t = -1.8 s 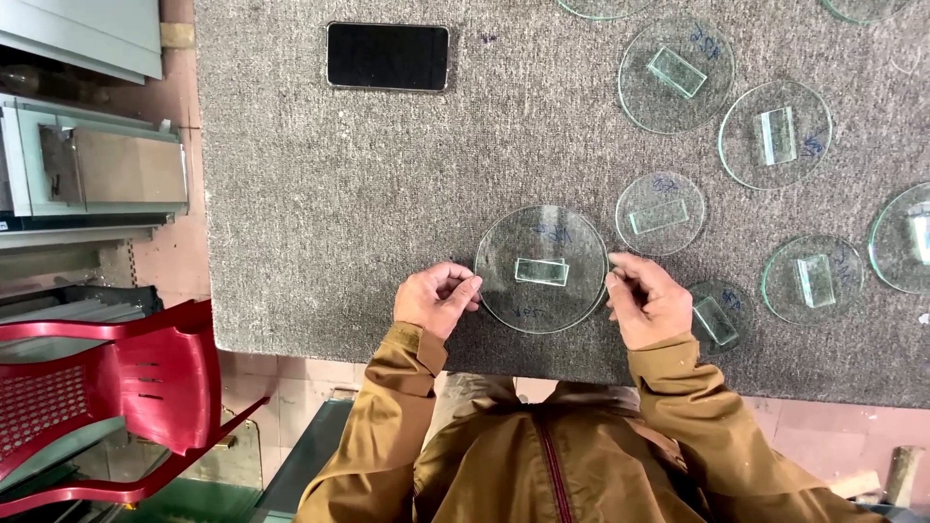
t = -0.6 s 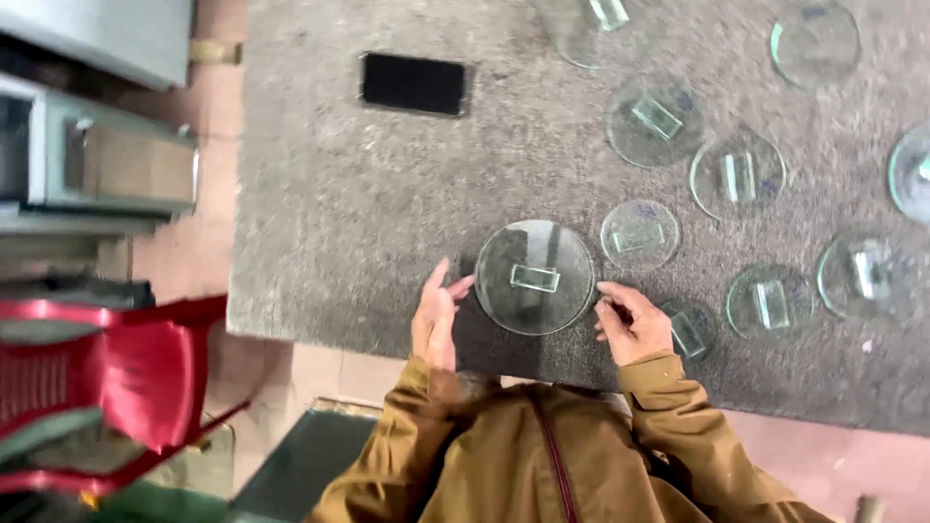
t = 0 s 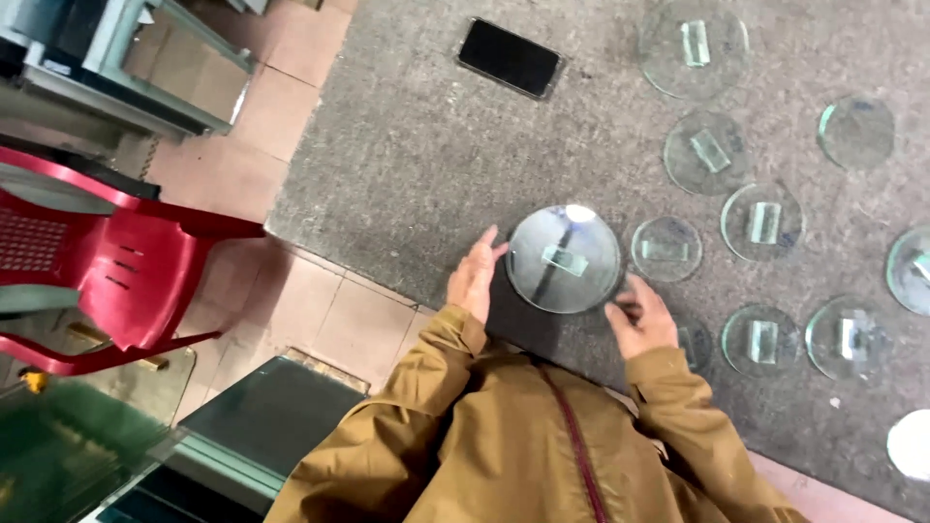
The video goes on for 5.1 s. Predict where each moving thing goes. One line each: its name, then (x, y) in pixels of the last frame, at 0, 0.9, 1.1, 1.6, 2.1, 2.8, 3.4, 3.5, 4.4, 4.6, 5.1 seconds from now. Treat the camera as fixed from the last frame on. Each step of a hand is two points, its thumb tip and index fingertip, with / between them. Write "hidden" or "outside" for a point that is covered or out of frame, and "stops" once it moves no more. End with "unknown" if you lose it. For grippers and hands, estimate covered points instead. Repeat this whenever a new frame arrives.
right hand: (611, 310)/(631, 282) (604, 297)/(617, 267) stops

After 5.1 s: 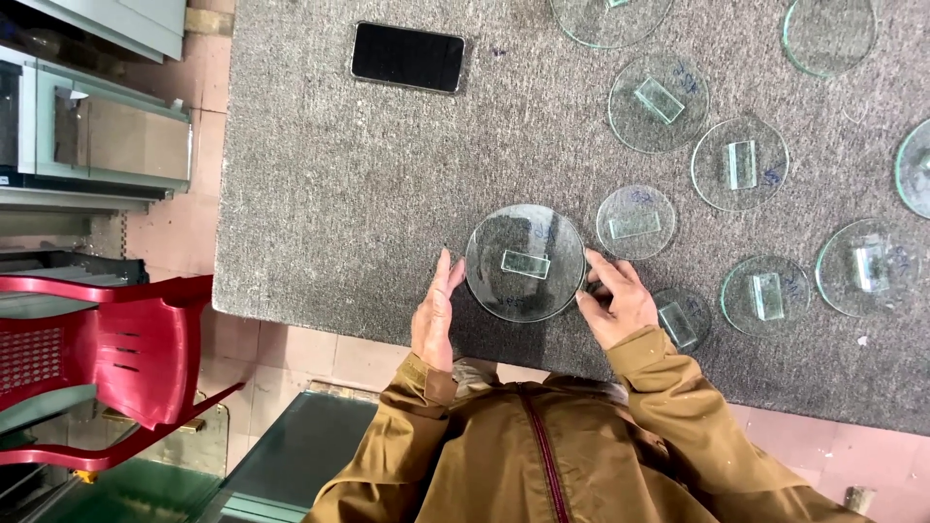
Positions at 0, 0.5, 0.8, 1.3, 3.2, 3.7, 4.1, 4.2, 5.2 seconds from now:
round glass disc with rectangular glass block: (612, 6) (612, 6) (612, 6) (612, 6) outside (572, 88) (530, 231) (513, 288) (539, 275)
left hand: (436, 295)/(444, 251) (441, 294)/(448, 253) (441, 294)/(449, 255) (422, 289)/(436, 247) outside unknown
right hand: (584, 297)/(588, 256) (582, 297)/(586, 257) (582, 298)/(586, 257) (582, 299)/(588, 257) outside/(628, 3) unknown

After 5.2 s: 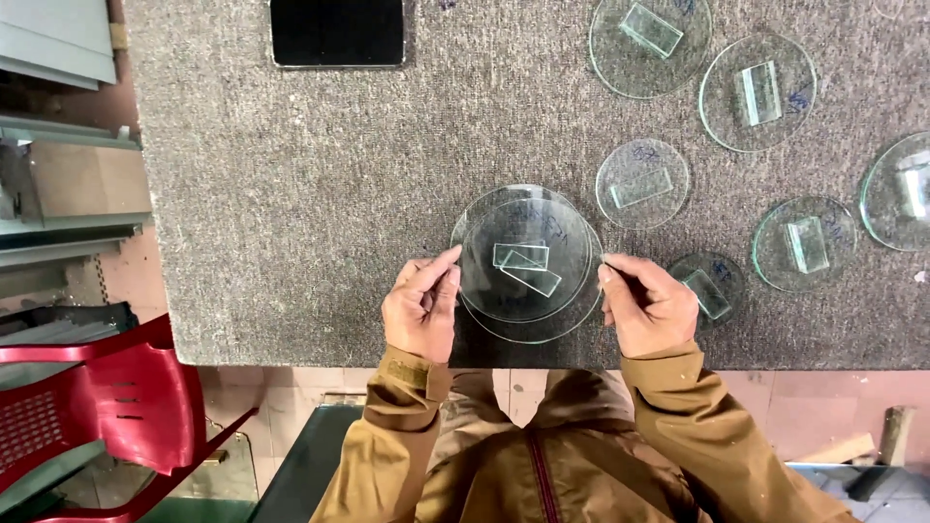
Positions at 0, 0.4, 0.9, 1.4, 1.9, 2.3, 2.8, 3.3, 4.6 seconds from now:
round glass disc with rectangular glass block: (527, 272) (521, 264) (520, 262) (520, 257) stops
right hand: (605, 268)/(603, 259) (596, 261)/(597, 252) (593, 256)/(594, 246) (595, 255)/(594, 241) stops

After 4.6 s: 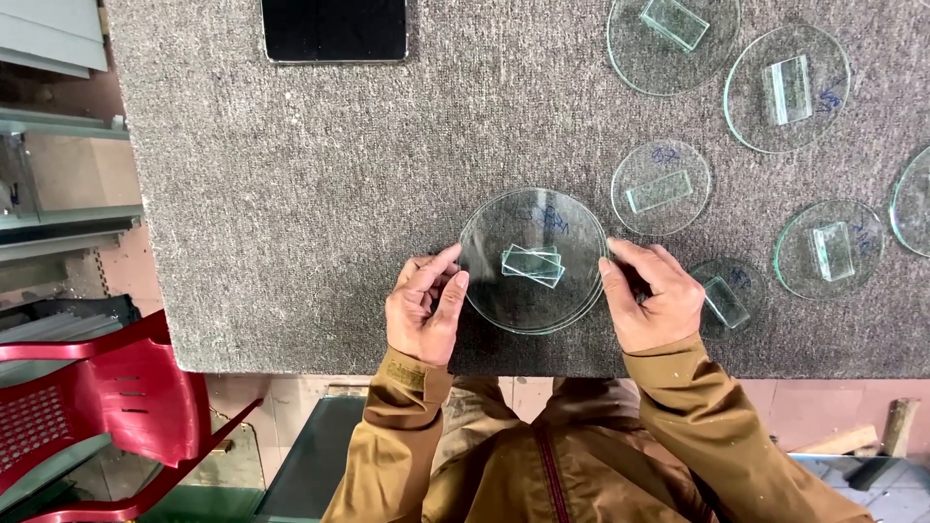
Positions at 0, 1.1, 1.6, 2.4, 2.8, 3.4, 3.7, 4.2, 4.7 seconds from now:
left hand: (460, 275)/(455, 249) (458, 289)/(453, 254) (462, 290)/(452, 251) (461, 298)/(434, 253) (528, 354)/(449, 268) (533, 337)/(453, 247) (535, 338)/(453, 247) (541, 329)/(449, 244) (544, 326)/(451, 242)
right hand: (609, 257)/(609, 243) (623, 280)/(612, 248) (619, 282)/(610, 250) (623, 287)/(624, 249) (620, 315)/(626, 278) (607, 321)/(619, 265) (607, 321)/(617, 266) (611, 305)/(622, 261) (612, 300)/(622, 260)

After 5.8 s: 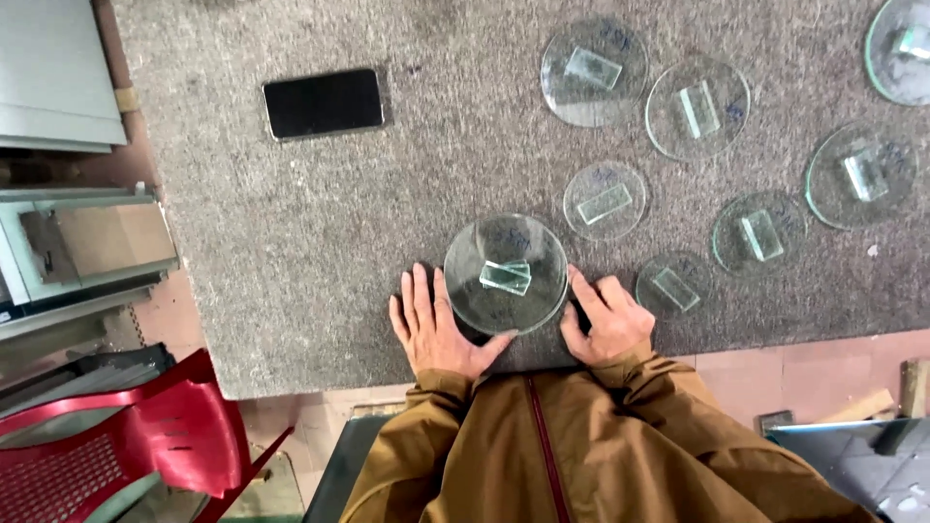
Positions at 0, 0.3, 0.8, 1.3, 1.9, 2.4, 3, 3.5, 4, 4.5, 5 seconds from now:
left hand: (516, 336)/(436, 270) (514, 338)/(435, 271) (512, 338)/(433, 271) (513, 339)/(435, 269) (514, 340)/(434, 271) (513, 341)/(431, 273) (511, 341)/(432, 274) (512, 340)/(432, 272) (399, 293)/(342, 267) (389, 280)/(334, 258) (391, 278)/(335, 258)

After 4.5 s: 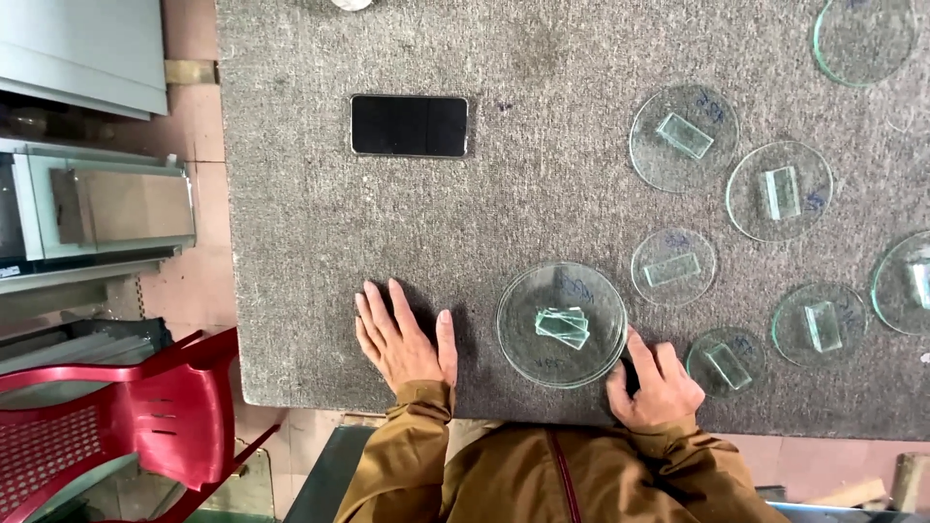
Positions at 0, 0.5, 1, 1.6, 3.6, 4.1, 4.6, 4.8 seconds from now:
left hand: (445, 313)/(390, 282) (446, 312)/(391, 281) (454, 307)/(396, 279) (457, 314)/(398, 283) (713, 385)/(679, 326) (782, 402)/(745, 350) (853, 457)/(782, 396) (925, 472)/(828, 386)
right hand: (622, 362)/(629, 329) (621, 360)/(629, 328) (624, 356)/(629, 323) (633, 362)/(639, 327) (856, 436)/(870, 438) outside unknown

